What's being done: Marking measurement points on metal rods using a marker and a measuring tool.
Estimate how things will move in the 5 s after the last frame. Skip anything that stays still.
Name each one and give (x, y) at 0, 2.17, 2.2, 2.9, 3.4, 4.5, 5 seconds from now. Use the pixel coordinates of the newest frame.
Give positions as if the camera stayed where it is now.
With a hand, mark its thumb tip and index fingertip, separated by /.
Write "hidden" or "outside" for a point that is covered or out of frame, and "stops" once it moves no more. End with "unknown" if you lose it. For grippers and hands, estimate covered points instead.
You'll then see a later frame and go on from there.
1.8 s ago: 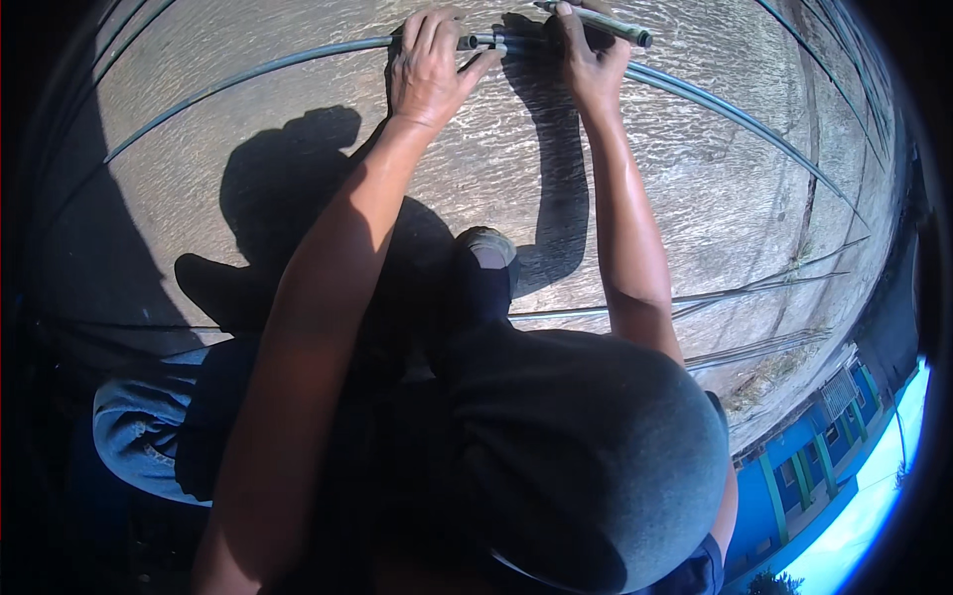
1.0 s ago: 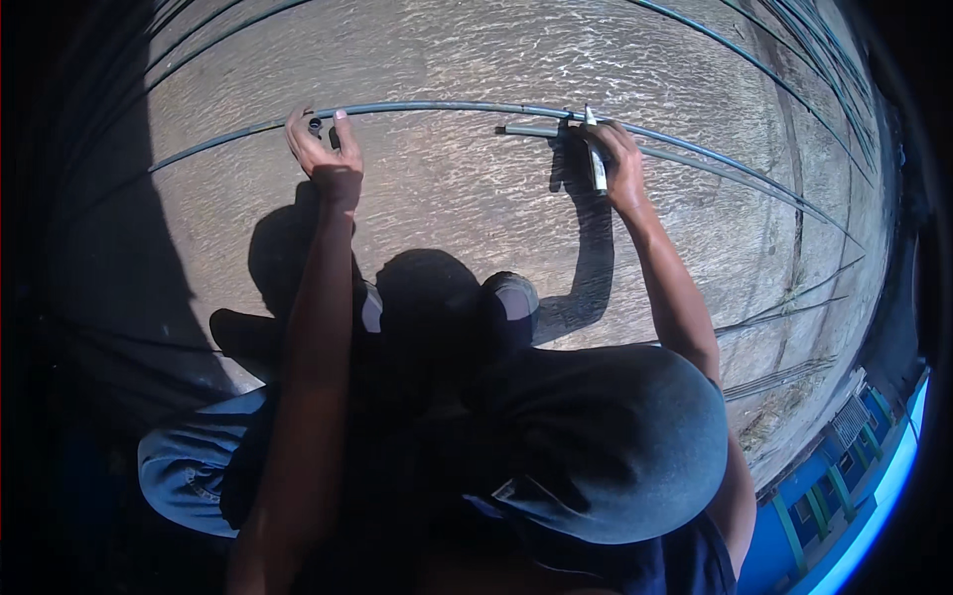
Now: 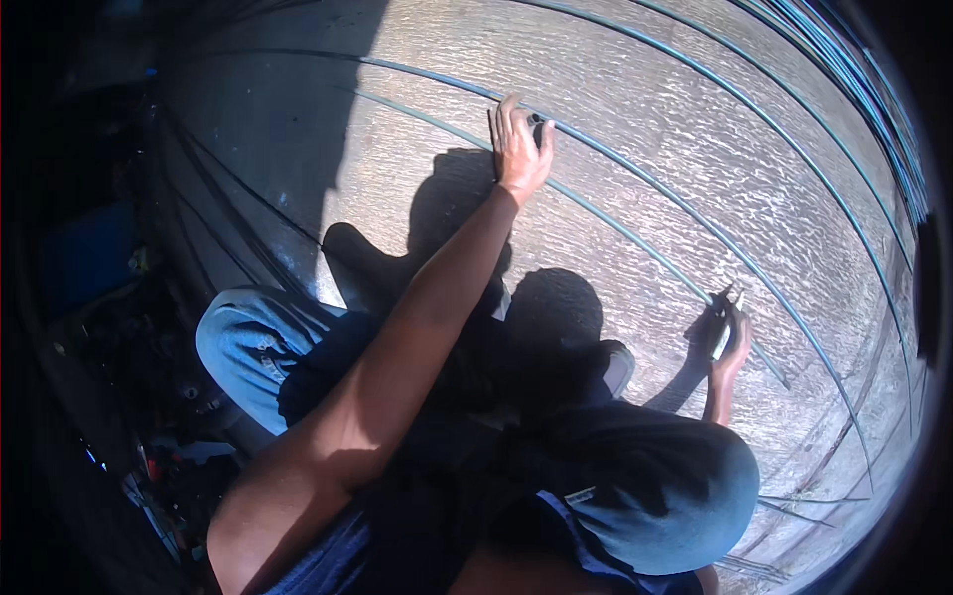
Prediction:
white marker pen: (725, 330) (690, 249) (679, 243) (640, 197) (647, 199) (697, 248) (702, 250)
black marker cap: (533, 120) (457, 103) stops
short greenish metal measuring rod: (596, 211) (553, 133) (553, 133) (547, 132) (550, 134) (563, 139) (566, 140)
left hand: (551, 125)/(528, 112) (500, 103)/(447, 88) (498, 102)/(443, 89) (499, 107)/(442, 95) stops
right hand: (720, 324)/(726, 305) (684, 248)/(703, 230) (671, 243)/(685, 222) (639, 204)/(641, 180) (637, 205)/(644, 181) (691, 239)/(713, 232) (695, 244)/(716, 235)

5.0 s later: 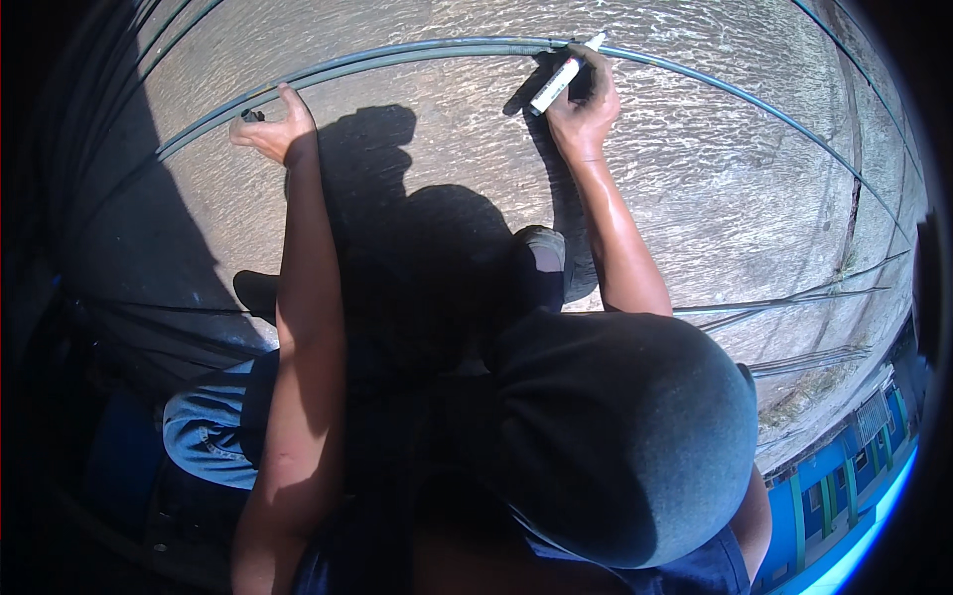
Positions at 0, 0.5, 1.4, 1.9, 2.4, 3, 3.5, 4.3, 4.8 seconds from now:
white marker pen: (566, 74) (577, 69) (36, 274) (45, 338) (48, 274) (114, 196) (101, 193) (116, 171) (112, 173)
black marker cap: (252, 116) (249, 114) (70, 287) (80, 312) (59, 271) (113, 204) (114, 202) (114, 199) (118, 194)
short greenish metal measuring rod: (365, 65) (366, 57) (117, 200) stops
left hand: (286, 84)/(238, 116) (273, 89)/(237, 117) (63, 281)/(74, 282) (76, 307)/(84, 304) (59, 274)/(58, 263) (118, 202)/(107, 197) (117, 199)/(110, 200) (117, 195)/(109, 197) (123, 191)/(113, 194)
right hand: (555, 72)/(571, 48) (549, 59)/(574, 40) (47, 286)/(42, 265) (45, 338)/(41, 319) (47, 272)/(44, 257) (116, 200)/(109, 190) (99, 196)/(100, 182) (114, 177)/(121, 173) (110, 177)/(118, 176)

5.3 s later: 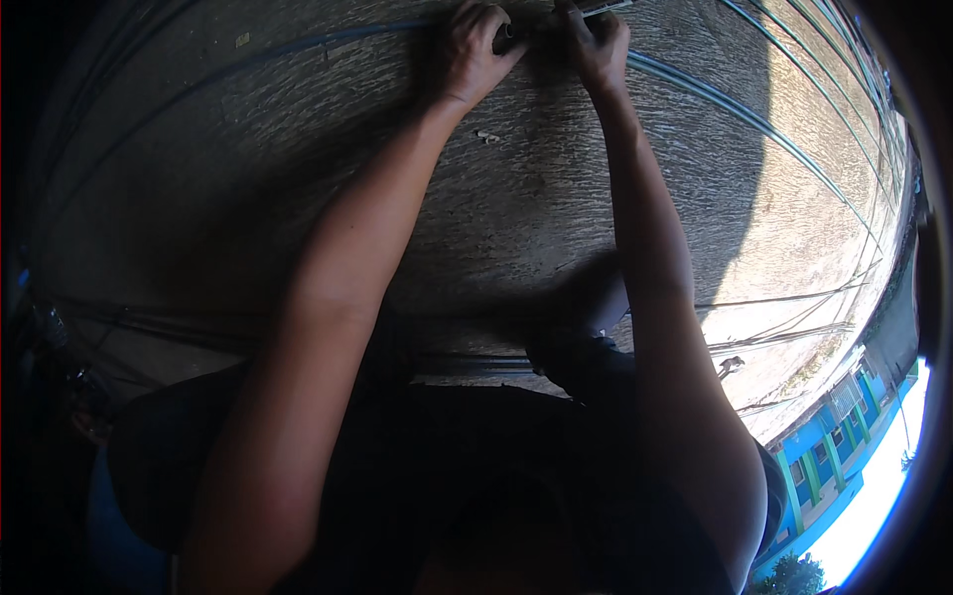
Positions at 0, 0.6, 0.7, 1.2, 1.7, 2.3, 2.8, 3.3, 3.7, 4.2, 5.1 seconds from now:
white marker pen: (599, 9) (595, 12) (602, 11) (603, 12) (644, 75) (609, 64) (617, 69) (226, 90) (580, 63) (553, 54) (587, 66)
black marker cap: (503, 37) (503, 38) (503, 38) (504, 39) (536, 41) (390, 24) outside (230, 67) (223, 140) (203, 136) (175, 133)
short greenish metal measuring rod: (707, 97) (707, 97) (707, 97) (707, 97) (724, 110) (700, 92) (723, 118) (505, 73) (242, 115) (224, 111) (295, 68)
right hand: (558, 2)/(555, 19) (557, 5)/(554, 18) (560, 5)/(556, 17) (564, 7)/(559, 19) (631, 82)/(638, 48) (615, 72)/(608, 47) (611, 70)/(610, 52) (248, 84)/(222, 70) (558, 60)/(564, 32) (549, 52)/(543, 27) (573, 52)/(597, 47)

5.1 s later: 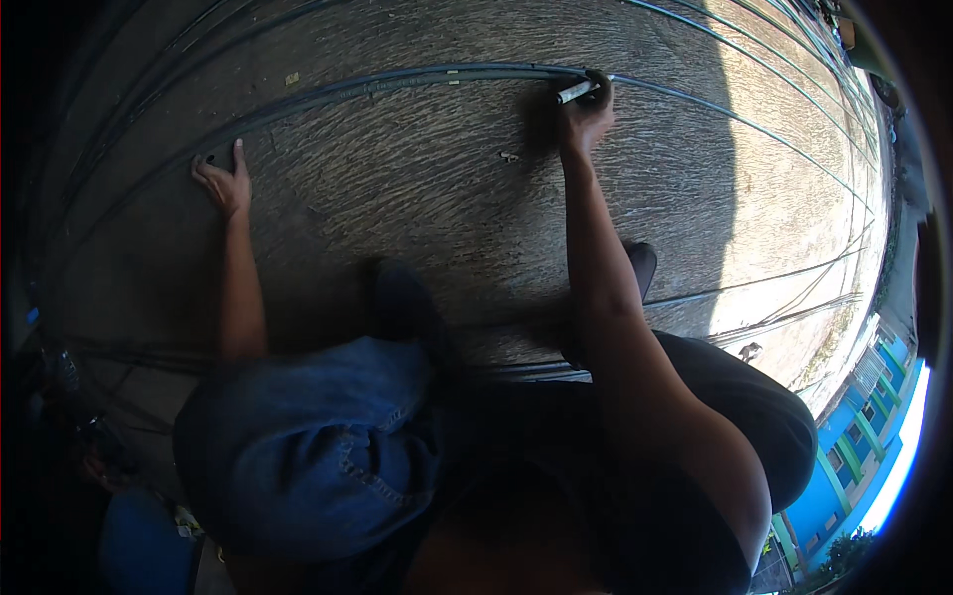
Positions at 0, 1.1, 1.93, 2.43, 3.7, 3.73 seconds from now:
white marker pen: (581, 91) (455, 91) (474, 82) (468, 84) (397, 78) (393, 75)
short greenish metal measuring rod: (350, 94) (320, 99) (339, 95) (334, 94) (236, 135) (239, 131)
right hand: (568, 80)/(587, 74) (464, 103)/(454, 74) (476, 92)/(467, 70) (474, 89)/(463, 70) (406, 91)/(386, 61) (402, 89)/(382, 60)

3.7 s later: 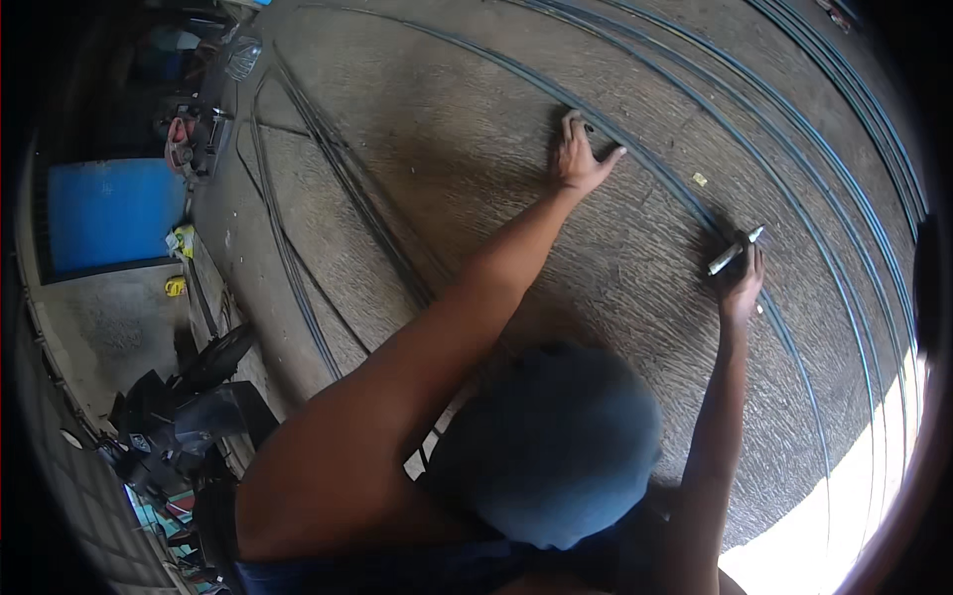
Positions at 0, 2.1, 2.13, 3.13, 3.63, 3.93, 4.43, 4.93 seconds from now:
white marker pen: (734, 251) (504, 74) (486, 61) (415, 22) (437, 34) (440, 32) (421, 24) (428, 17)
black marker cap: (588, 129) (313, 67) (308, 66) (404, 19) (403, 32) (414, 26) hidden hidden
short greenish metal measuring rod: (600, 129) (458, 25) (458, 25) (458, 25) (464, 47) stops
left hand: (619, 150)/(572, 113) (322, 58)/(320, 64) (313, 59)/(311, 65) (400, 25)/(413, 13) (411, 30)/(405, 25) (417, 32)/(416, 23) (422, 20)/(417, 5) (419, 21)/(417, 1)
right hand: (728, 265)/(740, 236) (486, 63)/(502, 68) (470, 51)/(486, 57) (412, 16)/(426, 11) (428, 36)/(440, 25) (431, 30)/(448, 20) (416, 18)/(429, 13) (416, 17)/(424, 23)

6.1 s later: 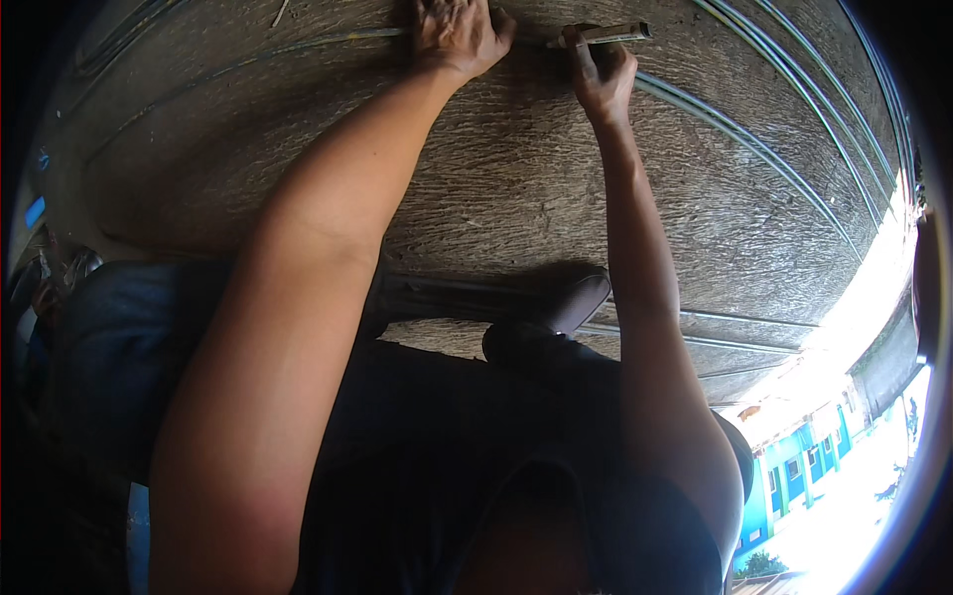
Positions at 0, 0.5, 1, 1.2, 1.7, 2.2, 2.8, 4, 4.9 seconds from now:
white marker pen: (603, 36) (601, 36) (602, 36) (608, 37) (601, 37) (610, 40) (619, 39) (674, 142) (737, 156)
short greenish metal measuring rod: (715, 122) (715, 122) (715, 122) (715, 122) (715, 122) (715, 122) (715, 122) (763, 204) (803, 229)
left hand: (497, 20)/outside (496, 18)/outside (496, 16)/outside (496, 15)/outside (496, 15)/outside (499, 15)/outside (504, 9)/outside (574, 122)/(580, 106) (625, 104)/(616, 87)
right hand: (566, 32)/(567, 38) (564, 33)/(563, 35) (564, 32)/(565, 35) (570, 29)/(566, 32) (563, 32)/(564, 36) (571, 28)/(566, 33) (581, 30)/(577, 31) (657, 148)/(678, 123) (740, 149)/(739, 136)

